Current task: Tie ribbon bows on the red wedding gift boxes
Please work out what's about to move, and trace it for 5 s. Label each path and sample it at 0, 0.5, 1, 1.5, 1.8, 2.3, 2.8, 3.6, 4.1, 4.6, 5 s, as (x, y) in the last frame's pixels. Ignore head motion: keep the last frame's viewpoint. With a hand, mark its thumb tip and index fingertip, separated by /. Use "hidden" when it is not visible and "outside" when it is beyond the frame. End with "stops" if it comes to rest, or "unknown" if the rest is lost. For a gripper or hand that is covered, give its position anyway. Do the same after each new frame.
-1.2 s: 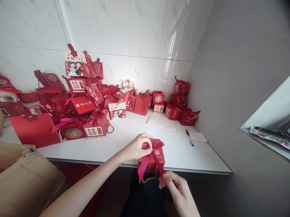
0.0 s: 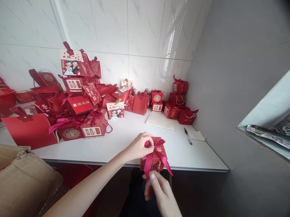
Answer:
left hand: (152, 147)/(153, 149) (152, 148)/(153, 150) (153, 147)/(153, 149) (152, 147)/(152, 149) (152, 147)/(152, 149) (147, 138)/(143, 144) (143, 140)/(141, 148) (148, 139)/(142, 147) (146, 139)/(142, 147) (148, 142)/(145, 144) (148, 148)/(149, 151)
right hand: (150, 171)/(143, 183) (140, 168)/(140, 182) (132, 175)/(130, 192) (156, 138)/(162, 144) (156, 141)/(162, 148) (158, 141)/(160, 149) (161, 140)/(162, 149) (159, 139)/(165, 149) (162, 138)/(164, 148) (160, 165)/(165, 138) (157, 165)/(168, 138)

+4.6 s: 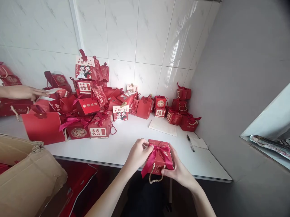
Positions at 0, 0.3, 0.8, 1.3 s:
red gift box with ribbon bow and gold rope handle: (158, 157) (159, 155) (169, 166) (169, 166)
left hand: (152, 145)/(149, 147) (153, 151)/(153, 154) (174, 185)/(179, 195) (160, 178)/(164, 194)
right hand: (163, 169)/(168, 143) (160, 168)/(172, 143) (173, 173)/(197, 150) (169, 177)/(193, 151)

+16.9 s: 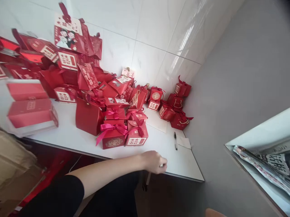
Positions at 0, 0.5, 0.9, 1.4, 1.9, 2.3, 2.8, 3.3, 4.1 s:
black and clear pen: (175, 140) (175, 140) (175, 140) (175, 140) (170, 133) (179, 134) (168, 128) (172, 134) (170, 133)
small white paper slip: (184, 142) (184, 142) (184, 142) (184, 142) (171, 140) (167, 138) (156, 137) stops
left hand: (164, 166)/(160, 167) (170, 148)/(168, 151) (169, 153)/(165, 155) (168, 154)/(164, 154) (167, 148)/(168, 145) (165, 154)/(166, 143) (158, 154)/(160, 145) (158, 154)/(161, 146) (158, 154)/(158, 146)

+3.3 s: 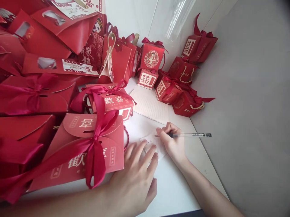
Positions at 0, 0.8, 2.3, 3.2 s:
black and clear pen: (184, 135) (178, 131) (189, 131) (166, 127)
small white paper slip: (153, 146) (153, 146) (153, 146) (177, 128)
left hand: (156, 178)/(161, 156) (157, 177)/(156, 157) (158, 188)/(162, 182) (157, 196)/(158, 194)
right hand: (158, 127)/(168, 136) (158, 131)/(166, 138) (183, 120)/(183, 117) (184, 122)/(184, 122)

